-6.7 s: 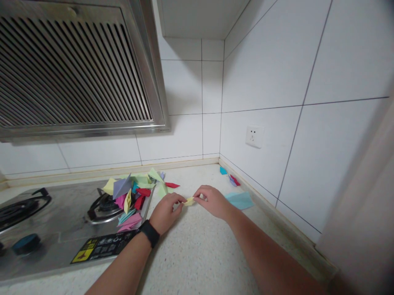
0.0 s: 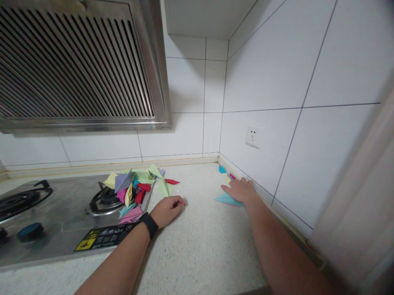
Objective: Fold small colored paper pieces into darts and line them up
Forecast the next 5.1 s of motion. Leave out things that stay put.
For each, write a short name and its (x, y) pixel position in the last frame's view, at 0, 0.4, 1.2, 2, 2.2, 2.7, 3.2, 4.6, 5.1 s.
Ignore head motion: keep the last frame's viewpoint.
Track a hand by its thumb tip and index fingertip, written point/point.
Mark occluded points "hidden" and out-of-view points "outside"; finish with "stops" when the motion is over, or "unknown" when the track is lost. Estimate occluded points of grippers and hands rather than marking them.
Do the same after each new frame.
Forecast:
slim red paper dart: (172, 182) (172, 182) (172, 182) (172, 182) (171, 180) (172, 181) (173, 179) (183, 184) (183, 183)
light green paper plane: (161, 188) (161, 188) (161, 188) (161, 188) (161, 188) (161, 188) (161, 188) (169, 184) (150, 174)
left hand: (183, 205)/(185, 207) (184, 205)/(186, 208) (185, 206)/(187, 209) (176, 195)/(177, 199) (176, 194)/(176, 199) (177, 194)/(177, 199) (177, 194)/(177, 200) (173, 201)/(173, 199) (165, 194)/(155, 184)
right hand: (222, 186)/(230, 187) (221, 185)/(229, 187) (197, 206)/(193, 202) (183, 192)/(180, 185) (176, 192)/(173, 185) (177, 193)/(175, 186) (177, 194)/(175, 186) (188, 188)/(187, 184) (187, 188)/(187, 185)

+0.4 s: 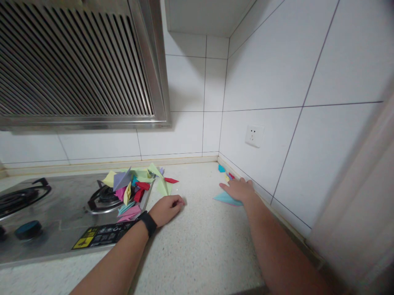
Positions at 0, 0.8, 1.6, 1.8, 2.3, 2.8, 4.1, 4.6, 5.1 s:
slim red paper dart: (171, 180) (171, 180) (171, 180) (170, 179) (172, 180) (172, 178) (183, 183) (182, 183) (177, 186)
light green paper plane: (161, 186) (161, 186) (161, 186) (161, 186) (161, 186) (161, 186) (168, 183) (149, 173) (151, 178)
left hand: (182, 204)/(184, 207) (183, 204)/(186, 207) (175, 194)/(176, 198) (174, 192)/(175, 198) (175, 192)/(176, 198) (176, 193)/(176, 198) (172, 200)/(172, 198) (163, 192)/(153, 182) (168, 191)/(167, 180)
right hand: (220, 184)/(228, 186) (196, 204)/(192, 201) (182, 191)/(179, 183) (175, 191)/(172, 184) (176, 192)/(174, 184) (176, 193)/(173, 185) (186, 187)/(186, 183) (186, 187)/(186, 184) (184, 190)/(180, 186)

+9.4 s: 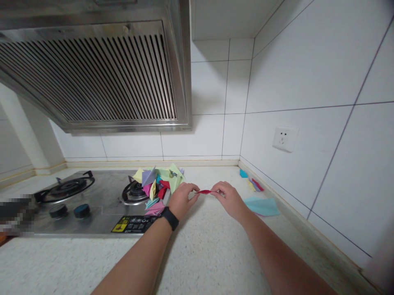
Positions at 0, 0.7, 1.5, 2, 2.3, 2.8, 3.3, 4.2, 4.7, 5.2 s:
left hand: (198, 194)/(200, 193) (200, 197)/(202, 198) (204, 200)/(205, 202) (201, 197)/(202, 199) (201, 197)/(202, 199) (201, 198)/(202, 199) (198, 192)/(199, 193) (196, 192)/(199, 192) (195, 188)/(196, 185) (194, 187)/(196, 188)
right hand: (211, 192)/(212, 194) (209, 197)/(208, 196) (208, 198)/(208, 200) (209, 198)/(209, 196) (209, 199)/(207, 199) (208, 197)/(205, 201) (214, 194)/(212, 192) (215, 192)/(213, 190) (216, 189)/(214, 187) (215, 190)/(214, 190)

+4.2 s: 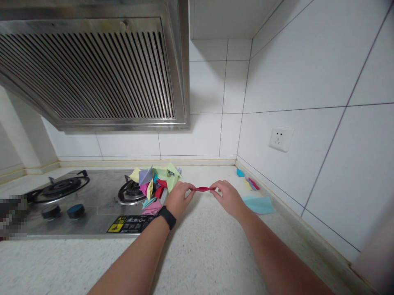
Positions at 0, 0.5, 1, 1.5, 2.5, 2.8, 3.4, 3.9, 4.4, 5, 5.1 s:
slim red paper dart: (203, 188) (202, 186) (201, 188) (203, 188) (245, 183) stops
left hand: (194, 191)/(196, 191) (193, 187)/(194, 184) (192, 187)/(194, 187) (189, 185)/(188, 178) (199, 200)/(202, 201) (199, 201)/(202, 203) (199, 202)/(201, 205) stops
right hand: (213, 191)/(211, 189) (213, 188)/(211, 186) (213, 189)/(211, 189) (213, 193)/(208, 193) (243, 194)/(247, 192) (243, 194)/(246, 192) (242, 195)/(246, 193) (242, 194)/(247, 193) (242, 197)/(249, 193) (240, 194)/(248, 193) (241, 193)/(248, 193)

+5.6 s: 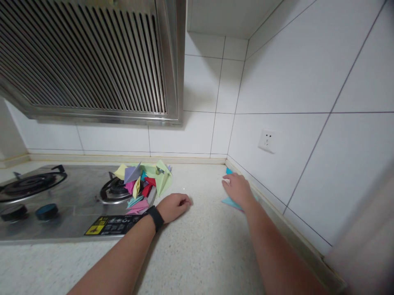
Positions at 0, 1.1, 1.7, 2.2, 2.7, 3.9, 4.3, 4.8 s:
wide red folded paper: (150, 181) (148, 180) (153, 176) (183, 184) (191, 193) (187, 199) stops
left hand: (188, 204)/(191, 206) (158, 190)/(155, 184) (159, 187)/(157, 181) (180, 185)/(179, 183) (189, 194)/(187, 187) (189, 190)/(188, 195) stops
right hand: (223, 182)/(223, 180) (199, 201)/(194, 197) (199, 201)/(195, 197) (196, 197)/(193, 193) (194, 193)/(193, 194) (188, 203)/(187, 206) (190, 203)/(187, 207) (192, 201)/(192, 206)

